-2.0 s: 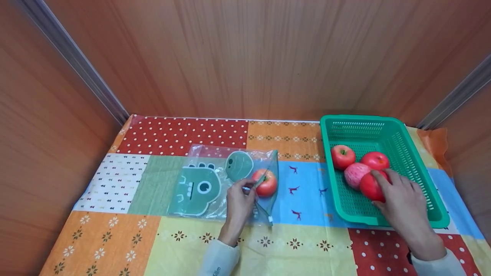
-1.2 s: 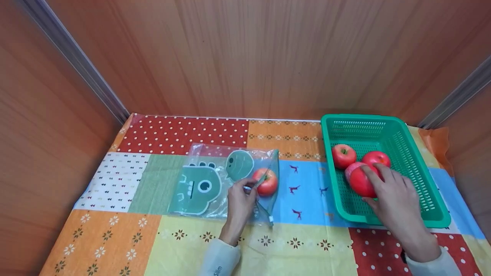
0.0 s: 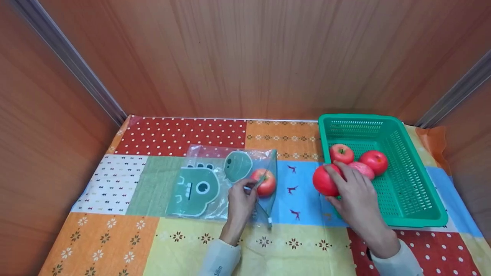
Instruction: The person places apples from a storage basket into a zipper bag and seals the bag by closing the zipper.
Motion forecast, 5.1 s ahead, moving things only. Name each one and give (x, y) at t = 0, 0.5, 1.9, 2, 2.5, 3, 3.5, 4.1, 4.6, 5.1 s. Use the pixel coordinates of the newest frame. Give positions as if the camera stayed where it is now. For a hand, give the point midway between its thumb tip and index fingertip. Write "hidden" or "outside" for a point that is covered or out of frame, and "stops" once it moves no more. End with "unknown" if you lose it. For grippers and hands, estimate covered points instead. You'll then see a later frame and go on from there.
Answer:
red-yellow apple: (263, 182) (263, 182) (263, 182) (263, 182) (263, 182) (260, 181) (255, 178) (250, 176) (245, 174) (243, 173)
red apple: (328, 180) (310, 185) (292, 192) (291, 192) (287, 190) (285, 190) (279, 188) (273, 185) (269, 184) (267, 184)
right hand: (322, 185) (305, 189) (286, 193) (285, 193) (281, 192) (280, 190) (274, 188) (268, 185) (264, 185) (261, 184)

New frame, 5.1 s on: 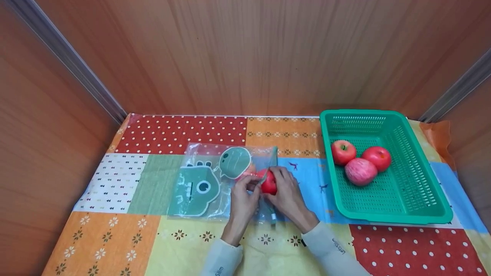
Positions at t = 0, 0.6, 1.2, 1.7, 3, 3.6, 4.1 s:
right hand: (262, 182) (261, 181) (260, 176) (262, 177) (318, 180) (352, 173) (364, 171)

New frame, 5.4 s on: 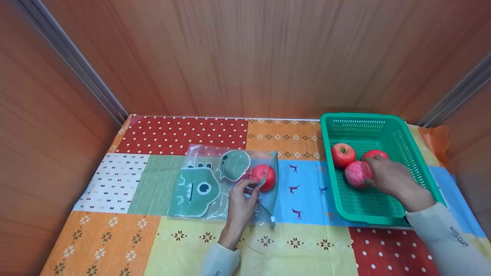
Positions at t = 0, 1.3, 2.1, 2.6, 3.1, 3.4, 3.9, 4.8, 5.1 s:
pink streaked apple: (358, 174) (355, 177) (355, 179) (355, 183) (356, 182) (357, 182) (358, 173) (343, 170) (334, 175)
right hand: (359, 173) (352, 177) (351, 179) (350, 182) unknown

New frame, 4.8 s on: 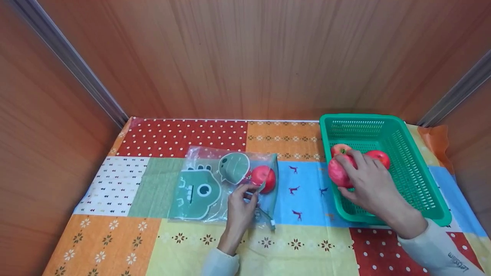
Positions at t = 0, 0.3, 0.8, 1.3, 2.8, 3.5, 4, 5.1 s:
red apple: (262, 179) (262, 179) (262, 179) (262, 179) (262, 179) (262, 179) (261, 177) (251, 172)
pink streaked apple: (343, 171) (333, 176) (320, 184) (310, 192) (295, 197) (287, 190) (284, 189) (269, 187)
right hand: (336, 176) (326, 181) (313, 190) (303, 199) (286, 200) (279, 190) (277, 188) (263, 187)

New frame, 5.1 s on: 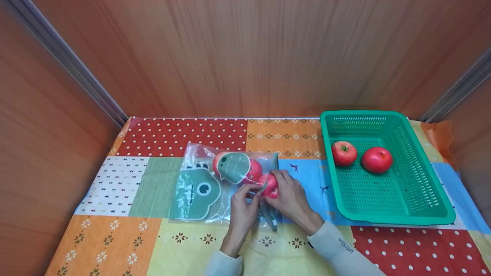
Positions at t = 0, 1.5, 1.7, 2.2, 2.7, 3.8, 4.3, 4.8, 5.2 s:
pink streaked apple: (269, 186) (263, 186) (261, 188) (256, 188) (254, 188) (246, 188) stops
right hand: (263, 185) (260, 186) (258, 188) (255, 187) (257, 189) (284, 187) (310, 184) (337, 178) (352, 174)

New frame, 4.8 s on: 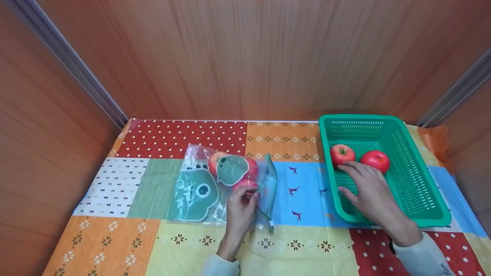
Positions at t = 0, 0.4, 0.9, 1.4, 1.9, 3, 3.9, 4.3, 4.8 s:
red apple: (375, 163) (375, 163) (375, 163) (373, 163) (373, 163) (371, 163) (370, 169) (369, 172) (368, 175)
right hand: (335, 180) (350, 176) (367, 169) (372, 166) (372, 164) (367, 161) (364, 168) (362, 170) (361, 175)

